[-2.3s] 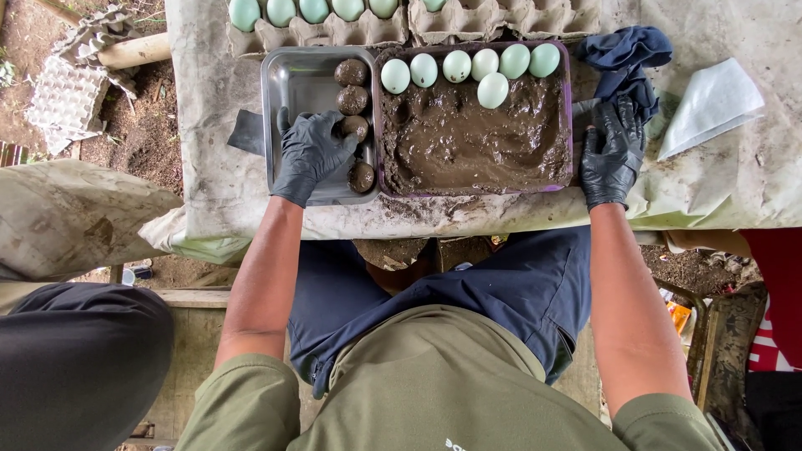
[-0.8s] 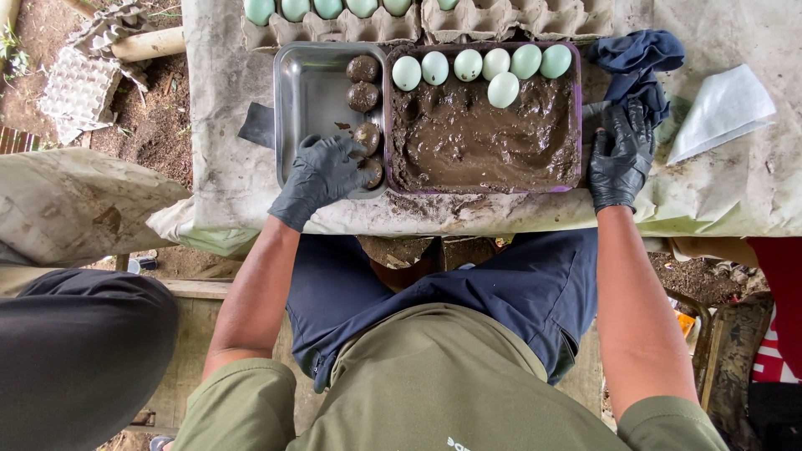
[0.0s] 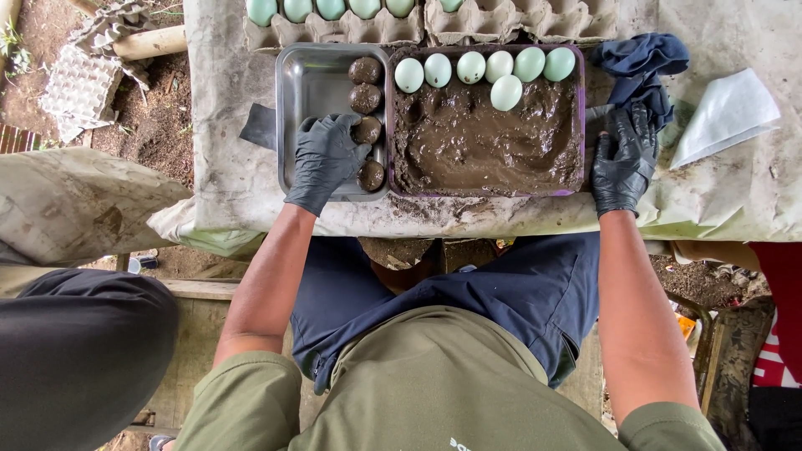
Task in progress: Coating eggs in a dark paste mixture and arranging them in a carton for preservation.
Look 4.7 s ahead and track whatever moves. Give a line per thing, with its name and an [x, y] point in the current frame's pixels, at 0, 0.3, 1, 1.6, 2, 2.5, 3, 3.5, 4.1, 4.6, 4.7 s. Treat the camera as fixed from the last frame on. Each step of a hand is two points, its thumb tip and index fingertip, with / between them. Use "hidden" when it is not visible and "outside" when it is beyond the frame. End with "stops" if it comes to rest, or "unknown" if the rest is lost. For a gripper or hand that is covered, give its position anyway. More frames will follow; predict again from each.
mud-coated egg: [371, 175] [371, 175] [372, 174] [371, 159] stops
duck egg: [506, 93] [506, 93] [506, 93] [506, 93] [506, 93] [506, 93] [506, 93] [507, 95] [506, 102] [502, 109] [496, 113]
left hand: [366, 147]/[359, 120] [365, 139]/[359, 112] [373, 191]/[377, 160] [364, 177]/[374, 147] [376, 163]/[376, 144] [370, 165]/[369, 141] [389, 152]/[385, 121] [513, 100]/[509, 68] [514, 117]/[510, 81] [500, 112]/[502, 100] [496, 130]/[494, 104]

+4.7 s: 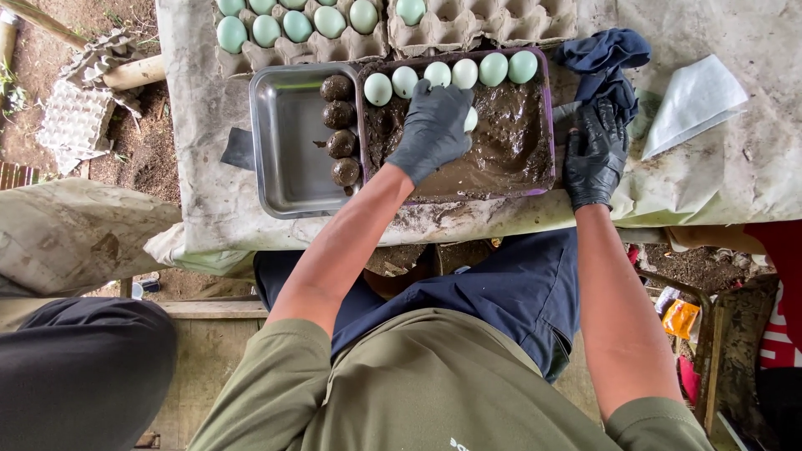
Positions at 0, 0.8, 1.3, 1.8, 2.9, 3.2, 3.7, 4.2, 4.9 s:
duck egg: [465, 118] [447, 155] [446, 155] [418, 155] [447, 154] [443, 158] [427, 159] [441, 155] [452, 157]
left hand: [464, 134]/[459, 110] [459, 148]/[469, 113] [454, 138]/[452, 119] [422, 161]/[417, 135] [455, 167]/[451, 142] [447, 162]/[461, 134] [421, 174]/[427, 147] [447, 165]/[445, 132] [453, 175]/[453, 141]

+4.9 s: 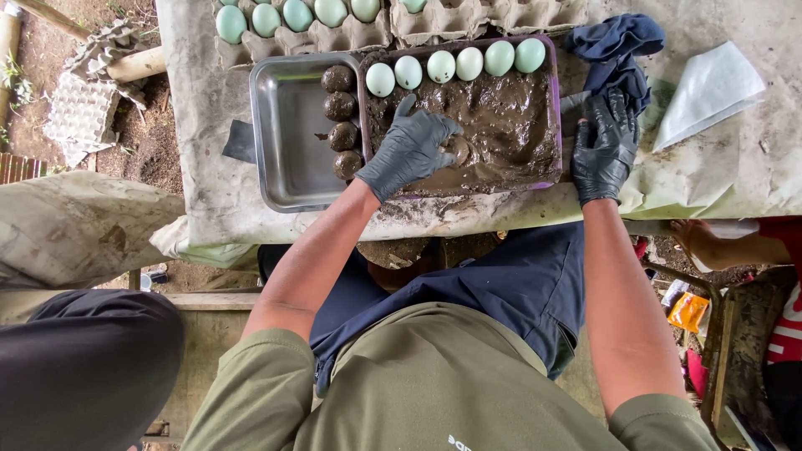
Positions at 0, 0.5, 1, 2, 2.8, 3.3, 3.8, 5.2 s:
left hand: [457, 168]/[458, 133] [472, 169]/[473, 128] [479, 160]/[482, 121] [454, 121]/[466, 122] [450, 163]/[446, 139] [451, 158]/[449, 125] [465, 145]/[451, 121] [457, 164]/[450, 133]

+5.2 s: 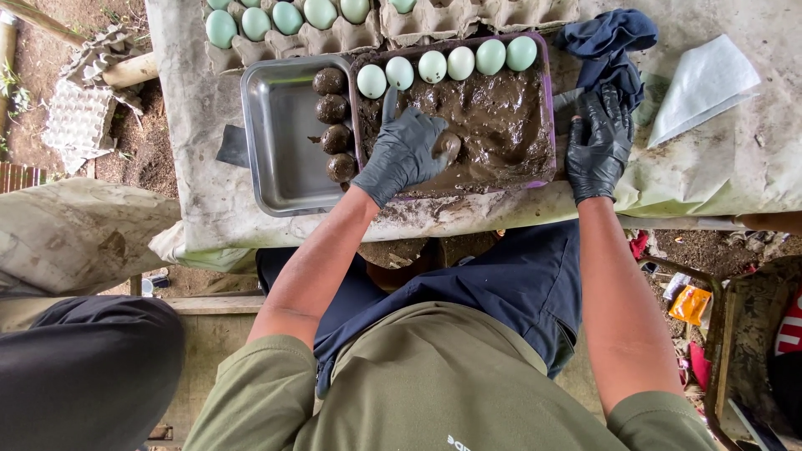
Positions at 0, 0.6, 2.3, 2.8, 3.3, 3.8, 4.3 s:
duck egg: [446, 147] [446, 144] [448, 144] [445, 148] [446, 143] [344, 103] [287, 90]
left hand: [451, 166]/[444, 135] [457, 170]/[441, 138] [447, 167]/[436, 138] [451, 169]/[445, 131] [445, 156]/[443, 117] [366, 110]/[351, 90] [306, 100]/[289, 75]

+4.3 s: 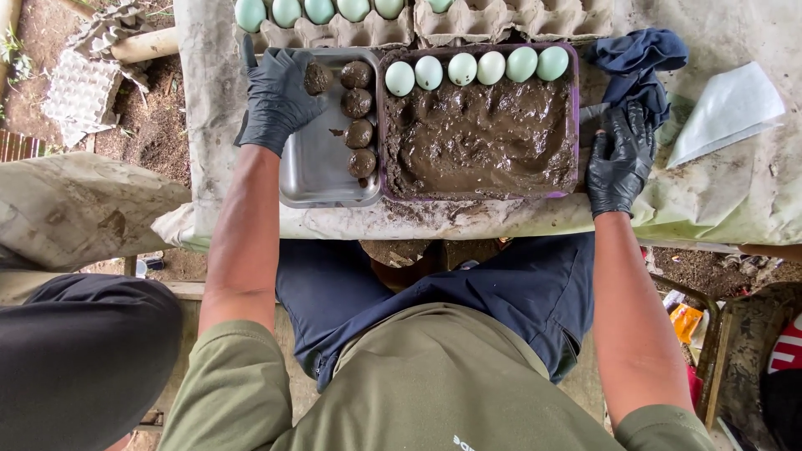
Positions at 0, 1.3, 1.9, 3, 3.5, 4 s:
duck egg: [400, 78] [400, 78] [401, 78] [464, 129] [471, 143] [473, 139]
left hand: [330, 90]/[316, 64] [331, 92]/[325, 58] [407, 87]/[397, 67] [452, 129]/[461, 100] [469, 153]/[463, 135] [450, 122]/[458, 106]

